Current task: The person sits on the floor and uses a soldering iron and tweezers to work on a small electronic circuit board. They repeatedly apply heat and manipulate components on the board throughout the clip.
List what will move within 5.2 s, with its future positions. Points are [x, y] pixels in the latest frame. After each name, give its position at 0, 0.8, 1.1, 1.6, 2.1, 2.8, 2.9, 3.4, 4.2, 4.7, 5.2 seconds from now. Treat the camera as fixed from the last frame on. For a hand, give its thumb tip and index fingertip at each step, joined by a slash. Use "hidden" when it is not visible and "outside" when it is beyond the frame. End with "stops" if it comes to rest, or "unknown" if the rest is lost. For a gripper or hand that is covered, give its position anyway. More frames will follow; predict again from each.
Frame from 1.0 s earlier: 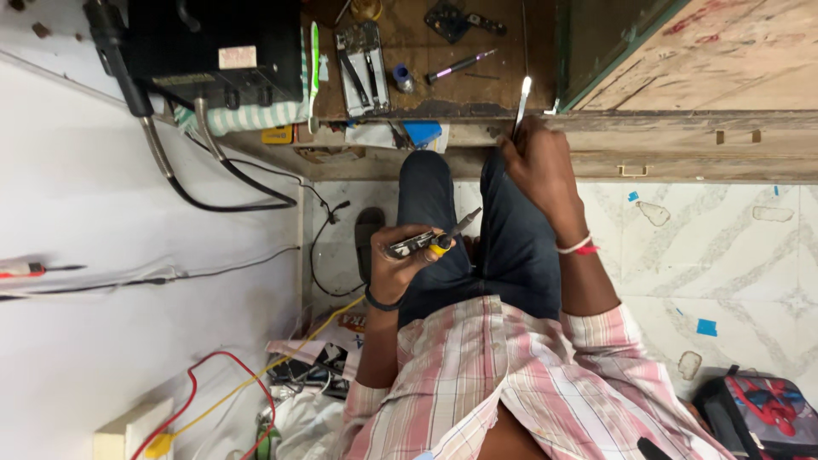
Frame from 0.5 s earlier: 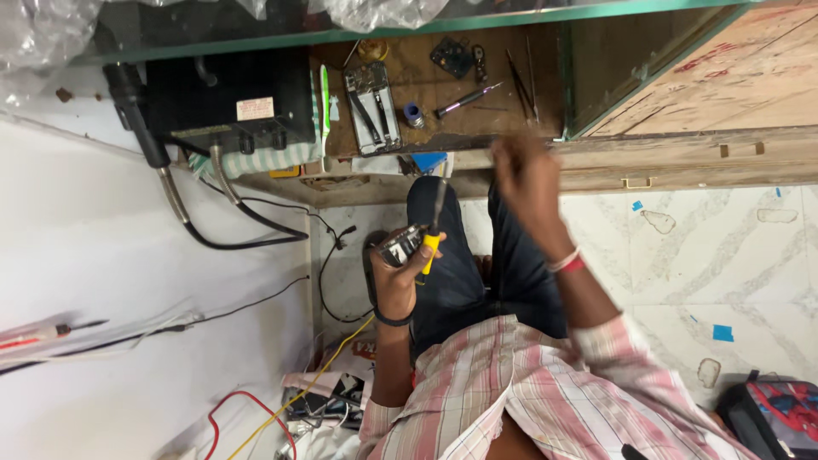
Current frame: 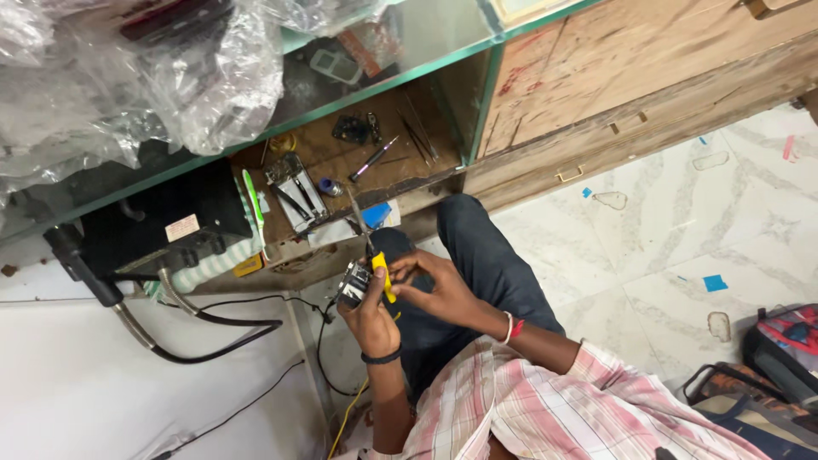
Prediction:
yellow-handled soldering iron: [377, 259] [441, 340] [474, 320] [641, 350] [633, 386] [425, 218] [419, 216] stops
small phone circuit board: [354, 284] [409, 356] [434, 367] [410, 318] [401, 292] stops
left hand: [381, 272]/[371, 260] [430, 348]/[427, 338] [455, 363]/[458, 349] [424, 315]/[427, 305] [412, 288]/[418, 284] [416, 290]/[419, 290] stops
right hand: [398, 287]/[395, 267] [470, 354]/[445, 355] [468, 358]/[473, 344] [665, 357]/[643, 325] [670, 382]/[652, 363] [438, 220]/[433, 212] [433, 217]/[427, 210] [430, 214]/[426, 209] stops

